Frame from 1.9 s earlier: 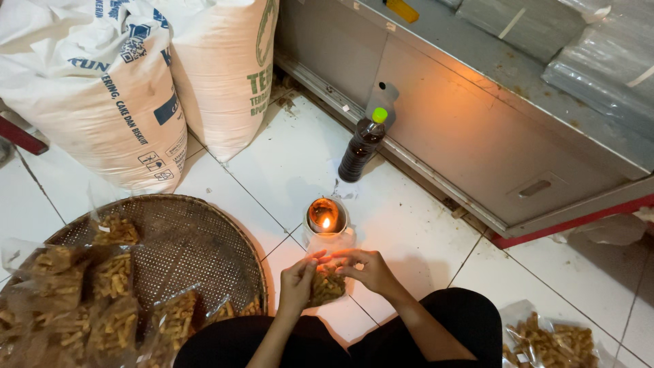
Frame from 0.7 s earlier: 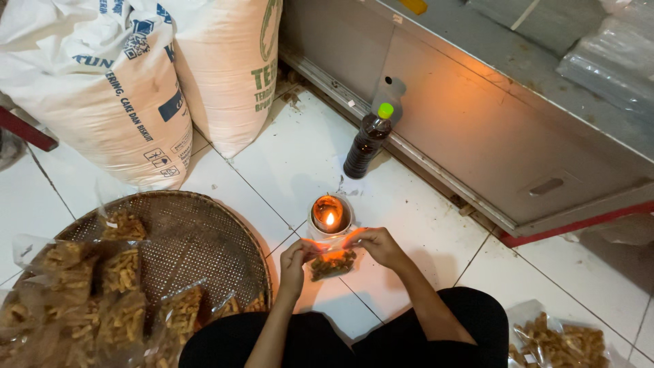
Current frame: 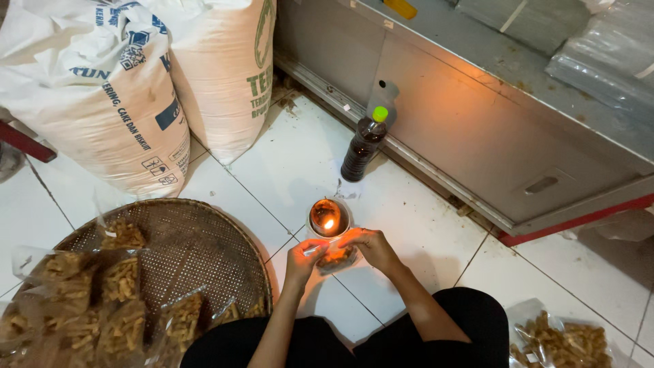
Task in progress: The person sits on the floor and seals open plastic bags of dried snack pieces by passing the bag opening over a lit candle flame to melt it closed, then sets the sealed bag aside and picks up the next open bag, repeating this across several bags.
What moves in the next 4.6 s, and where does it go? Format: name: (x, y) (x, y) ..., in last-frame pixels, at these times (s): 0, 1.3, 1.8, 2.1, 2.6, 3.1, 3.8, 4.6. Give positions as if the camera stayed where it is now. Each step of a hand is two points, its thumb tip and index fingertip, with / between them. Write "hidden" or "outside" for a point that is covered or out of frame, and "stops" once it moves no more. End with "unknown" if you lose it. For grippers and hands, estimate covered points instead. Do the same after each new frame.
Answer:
left hand: (327, 244)/(327, 244) (325, 237)/(324, 232) (325, 236)/(324, 232) (321, 239)/(322, 234) (320, 242)/(320, 237) (318, 243)/(318, 238) (314, 245)/(315, 241) (309, 246)/(310, 245)
right hand: (349, 241)/(340, 242) (334, 232)/(336, 233) (333, 232)/(336, 233) (335, 231)/(338, 234) (335, 233)/(335, 233) (333, 233)/(332, 233) (333, 231)/(329, 231) (331, 232)/(326, 233)

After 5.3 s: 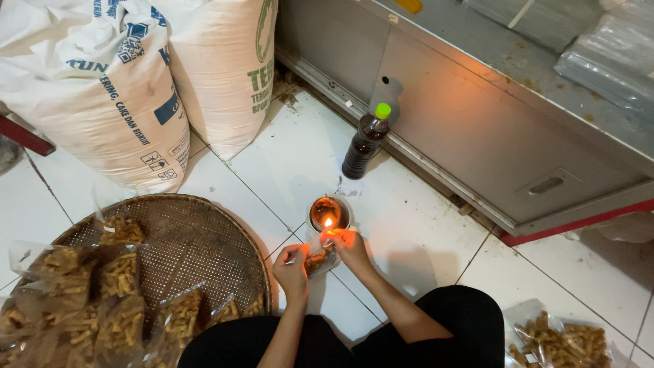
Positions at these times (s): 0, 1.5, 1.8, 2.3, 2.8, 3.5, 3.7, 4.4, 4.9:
clear plastic bag of snack pieces: (320, 258) (338, 248) (338, 249) (339, 247) (341, 246) (344, 246) stops
left hand: (304, 245)/(304, 247) (325, 235)/(324, 235) stops
right hand: (329, 231)/(320, 238) (347, 232)/(343, 235) (347, 229)/(342, 231) (351, 230)/(345, 231) (355, 227)/(349, 232) (363, 225)/(356, 233) (363, 226)/(357, 233) (366, 228)/(360, 230) (370, 227)/(363, 235)

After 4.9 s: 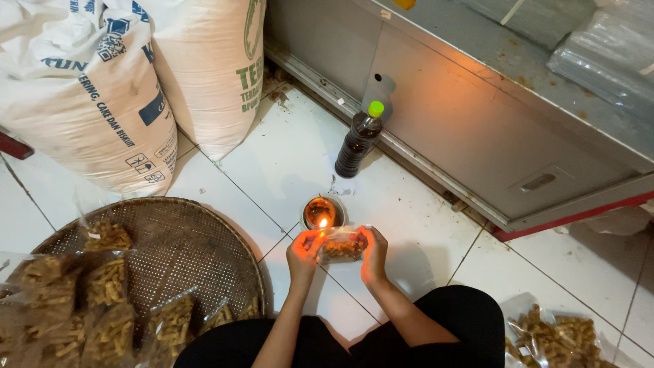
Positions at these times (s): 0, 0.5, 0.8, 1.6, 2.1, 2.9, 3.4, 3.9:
clear plastic bag of snack pieces: (341, 246) (343, 246) (343, 246) (348, 251) (347, 260) hidden hidden hidden
clear plastic bag of snack pieces: (172, 323) (172, 323) (172, 323) (172, 323) (172, 323) (172, 323) (170, 314) (332, 282)
left hand: (322, 234)/(322, 235) (322, 233)/(323, 232) (323, 233)/(324, 232) (332, 239)/(332, 238) (335, 257)/(334, 251) (173, 316)/(156, 311) (175, 293)/(167, 289) (316, 270)/(316, 263)
right hand: (364, 225)/(357, 233) (366, 226)/(359, 232) (366, 226)/(360, 233) (370, 221)/(369, 218) (358, 253)/(361, 251) (648, 321)/(652, 314) (635, 338)/(629, 317) (327, 293)/(328, 255)

